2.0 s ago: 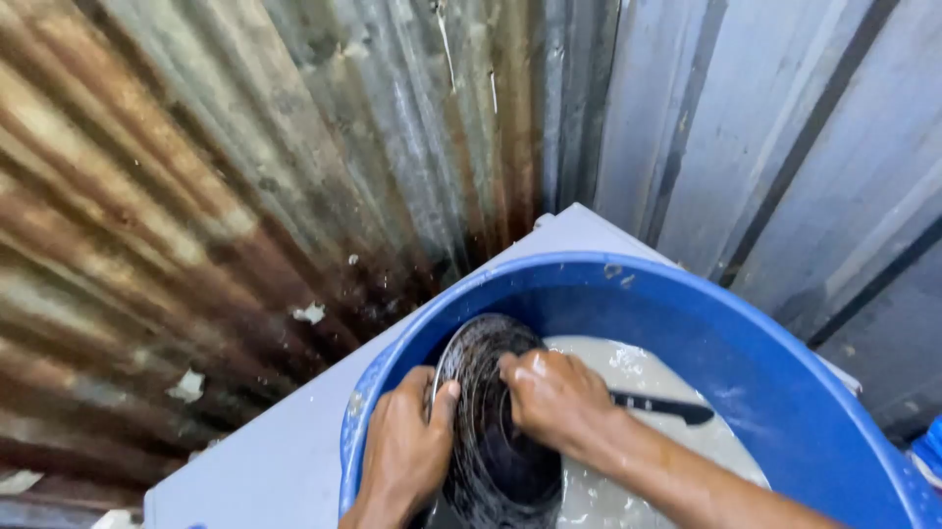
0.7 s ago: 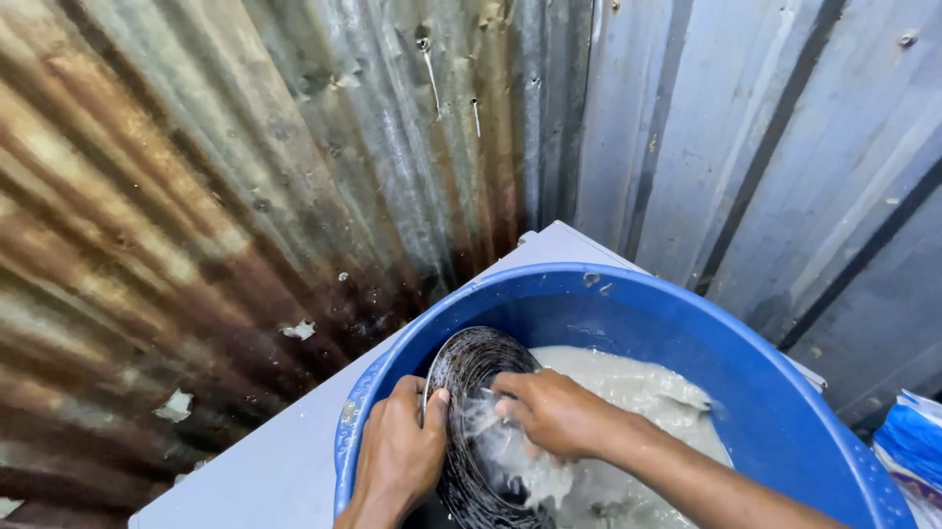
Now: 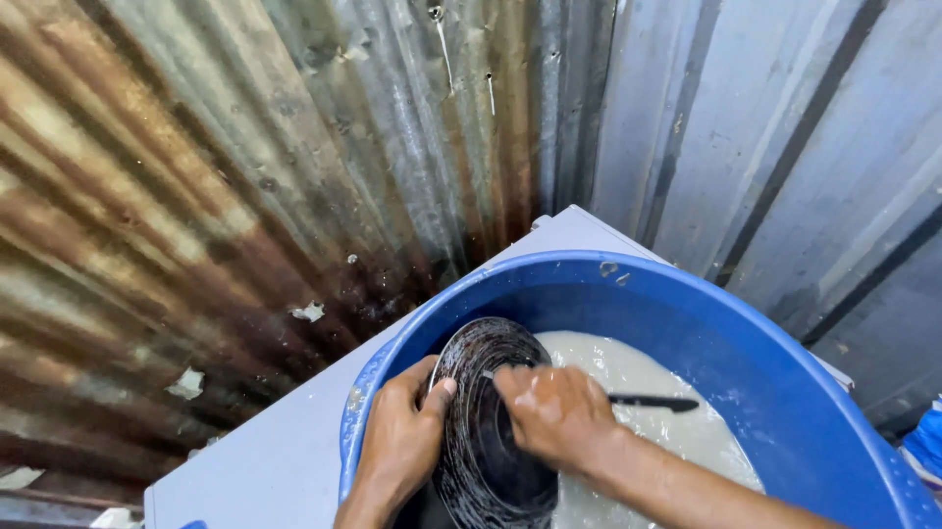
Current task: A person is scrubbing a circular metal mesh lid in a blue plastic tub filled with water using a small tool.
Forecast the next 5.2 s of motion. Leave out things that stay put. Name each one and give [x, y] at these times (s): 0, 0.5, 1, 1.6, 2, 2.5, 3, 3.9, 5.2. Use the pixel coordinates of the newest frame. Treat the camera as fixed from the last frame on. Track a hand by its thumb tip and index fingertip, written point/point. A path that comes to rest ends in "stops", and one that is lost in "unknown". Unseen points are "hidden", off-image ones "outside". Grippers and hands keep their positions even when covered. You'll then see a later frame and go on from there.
round blackened metal lid: [492, 426] [487, 422] [481, 424] [505, 427] [510, 439] [559, 419] [518, 452] [477, 447] [484, 439]
black-handled knife: [618, 400] [618, 415] [608, 410] [594, 369] [627, 389] [636, 377] [632, 388] [623, 470] [632, 421]
left hand: [447, 380]/[462, 380] [446, 380]/[458, 385] [445, 380]/[456, 393] [461, 371]/[481, 373] [464, 338]/[434, 387] [511, 454]/[474, 435] [475, 370]/[455, 408] [455, 389]/[455, 386] [455, 357]/[453, 384]
right hand: [517, 401]/[515, 392] [513, 416]/[513, 410] [500, 415]/[502, 416] [535, 326]/[542, 345] [529, 338]/[531, 325] [555, 345]/[581, 352] [555, 341]/[577, 363] [584, 452]/[582, 437] [528, 410]/[533, 397]

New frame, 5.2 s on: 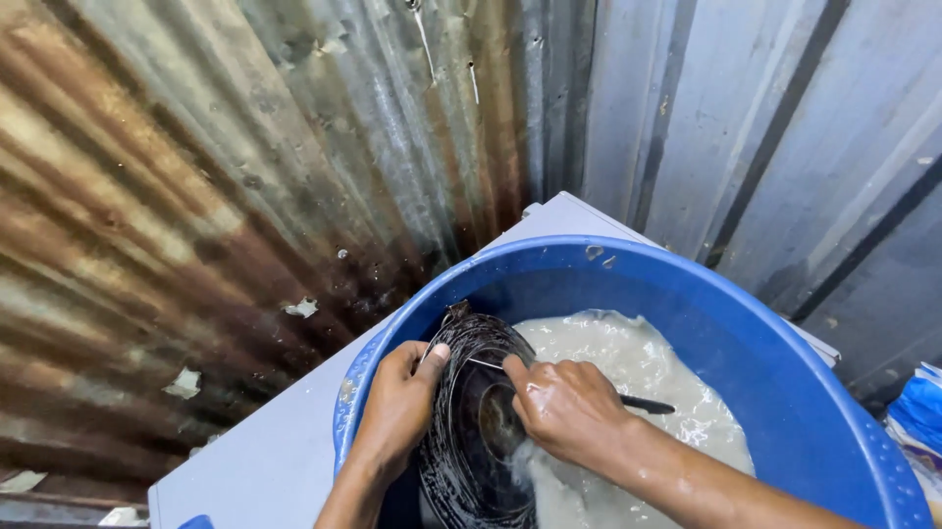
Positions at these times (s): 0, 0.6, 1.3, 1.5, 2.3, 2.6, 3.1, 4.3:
black-handled knife: [621, 400] [624, 407] [618, 409] [626, 411] [632, 406] [631, 406] [625, 404] [627, 422]
left hand: [444, 344]/[444, 371] [454, 341]/[460, 362] [454, 337]/[458, 358] [469, 326]/[471, 349] [476, 323]/[471, 349] [477, 328]/[466, 353] [472, 326]/[457, 350] [476, 323]/[467, 348]
right hand: [519, 393]/[524, 381] [510, 387]/[519, 370] [496, 389]/[513, 389] [511, 391]/[513, 375] [506, 377]/[525, 382] [509, 379]/[524, 381] [500, 389]/[516, 390] [492, 404]/[512, 402]

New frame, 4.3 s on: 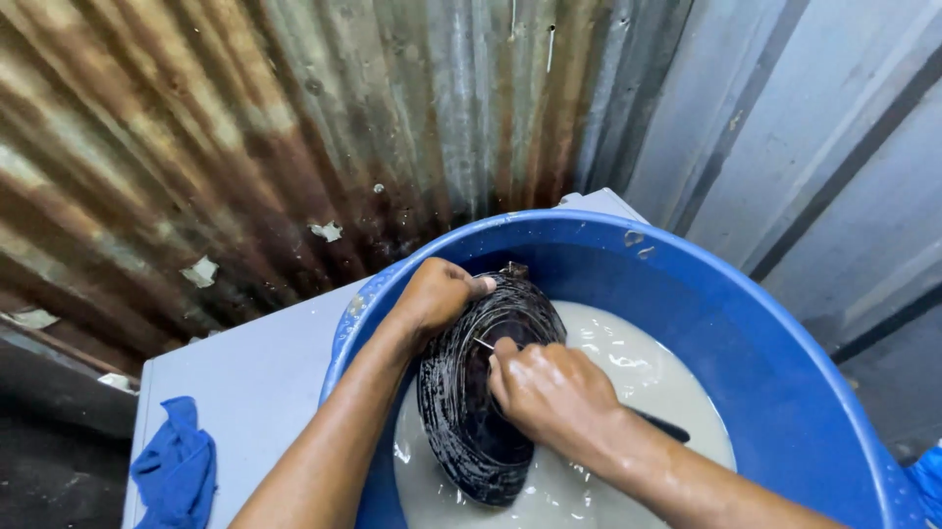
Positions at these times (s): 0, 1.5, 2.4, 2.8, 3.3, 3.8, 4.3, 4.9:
round blackened metal lid: [478, 389] [484, 394] [540, 386] [507, 357] [511, 362] stops
black-handled knife: [626, 411] [628, 401] [627, 334] [685, 364] [671, 382] [662, 387] [657, 398] [667, 383]
left hand: [497, 283]/[483, 303] [503, 284]/[477, 308] [526, 349]/[539, 308] [512, 288]/[509, 284] [514, 281]/[503, 293] [508, 271]/[500, 289] stops
right hand: [494, 362]/[514, 366] [499, 357]/[520, 363] [566, 290]/[574, 302] [574, 298]/[577, 309] [560, 313]/[567, 327] [541, 320]/[553, 328] [530, 328]/[544, 332] [542, 310]/[554, 326]

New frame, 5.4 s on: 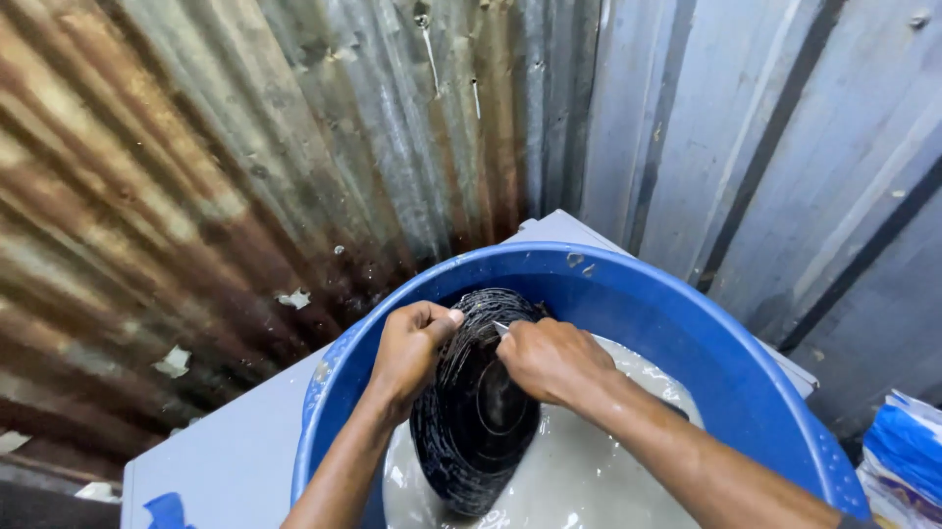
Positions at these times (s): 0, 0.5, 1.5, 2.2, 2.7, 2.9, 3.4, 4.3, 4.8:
black-handled knife: [611, 382] [616, 414] [593, 428] [594, 424] [601, 418] [601, 430] [601, 442] [570, 395] [562, 395]
left hand: [463, 321]/[462, 333] [457, 311]/[451, 333] [456, 313]/[448, 335] [458, 314]/[447, 337] [460, 314]/[439, 339] [455, 315]/[434, 341] [456, 315]/[436, 340] [454, 321]/[448, 332] [467, 323]/[438, 337]
right hand: [506, 338]/[520, 357] [495, 365]/[511, 373] [472, 385]/[486, 386] [473, 386]/[489, 384] [486, 385]/[497, 383] [479, 404]/[495, 399] [477, 402]/[492, 401] [497, 361]/[513, 369] [495, 363]/[506, 386]

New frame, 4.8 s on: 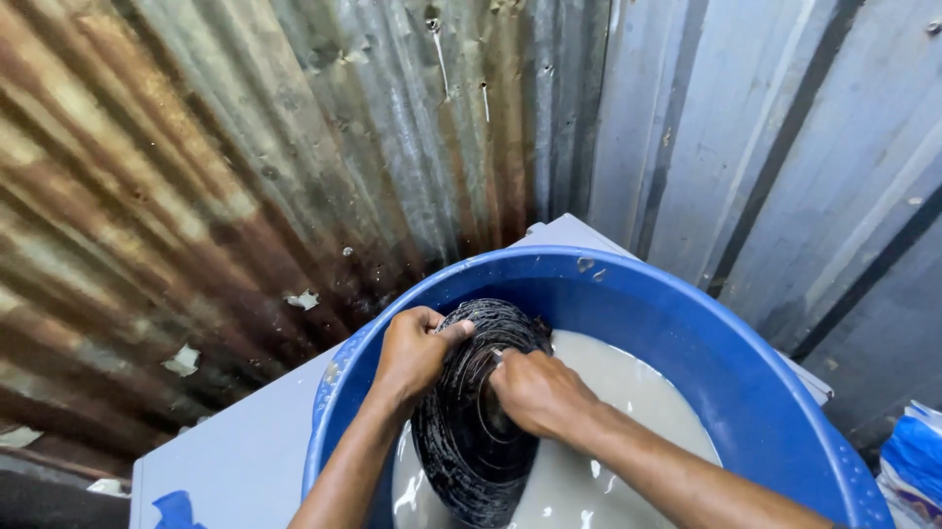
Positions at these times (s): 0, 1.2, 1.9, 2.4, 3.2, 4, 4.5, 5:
round blackened metal lid: [475, 413] [478, 405] [481, 398] [482, 392] [478, 392] [478, 393] [490, 408] [487, 425]
black-handled knife: [567, 398] [579, 401] [589, 398] [594, 393] [628, 405] [588, 389] [601, 405] [586, 424]
left hand: [472, 324]/[443, 338] [468, 320]/[453, 335] [471, 321]/[453, 334] [473, 320]/[452, 329] [461, 303]/[446, 332] [461, 309]/[449, 330] [482, 348]/[464, 343] [476, 392]/[443, 383]
right hand: [500, 365]/[510, 388] [517, 359]/[526, 383] [528, 350]/[539, 371] [540, 339]/[557, 376] [495, 356]/[511, 380] [510, 340]/[523, 370] [540, 356]/[546, 351] [549, 408]/[547, 411]

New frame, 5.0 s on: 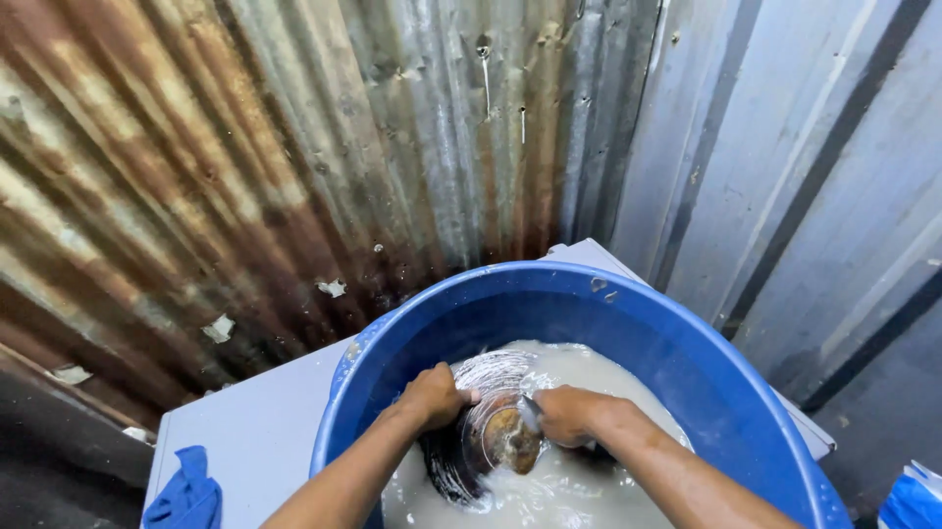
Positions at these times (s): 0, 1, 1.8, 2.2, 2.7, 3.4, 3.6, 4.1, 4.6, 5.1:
round blackened metal lid: [486, 426] [458, 418] [454, 449] [455, 414] [479, 416] [476, 416] [479, 414] [479, 419] [480, 415] [477, 407]
black-handled knife: [581, 438] [582, 403] [549, 452] [551, 411] [599, 428] [600, 427] [610, 410] [600, 417] [613, 408] [611, 410]
left hand: [480, 392]/[450, 381] [448, 362]/[425, 325] [442, 461]/[406, 393] [427, 351]/[420, 350] [458, 326]/[453, 360] [464, 331]/[467, 356] [462, 323]/[469, 348] [455, 318]/[444, 351] [458, 317]/[440, 349] [464, 315]/[448, 348]
right hand: [547, 417]/[545, 421] [559, 400]/[549, 408] [513, 434]/[497, 413] [509, 381]/[517, 393] [493, 384]/[509, 388] [495, 381]/[509, 391] [502, 366]/[519, 372] [488, 370]/[507, 373] [499, 353]/[516, 373] [486, 355]/[501, 384]

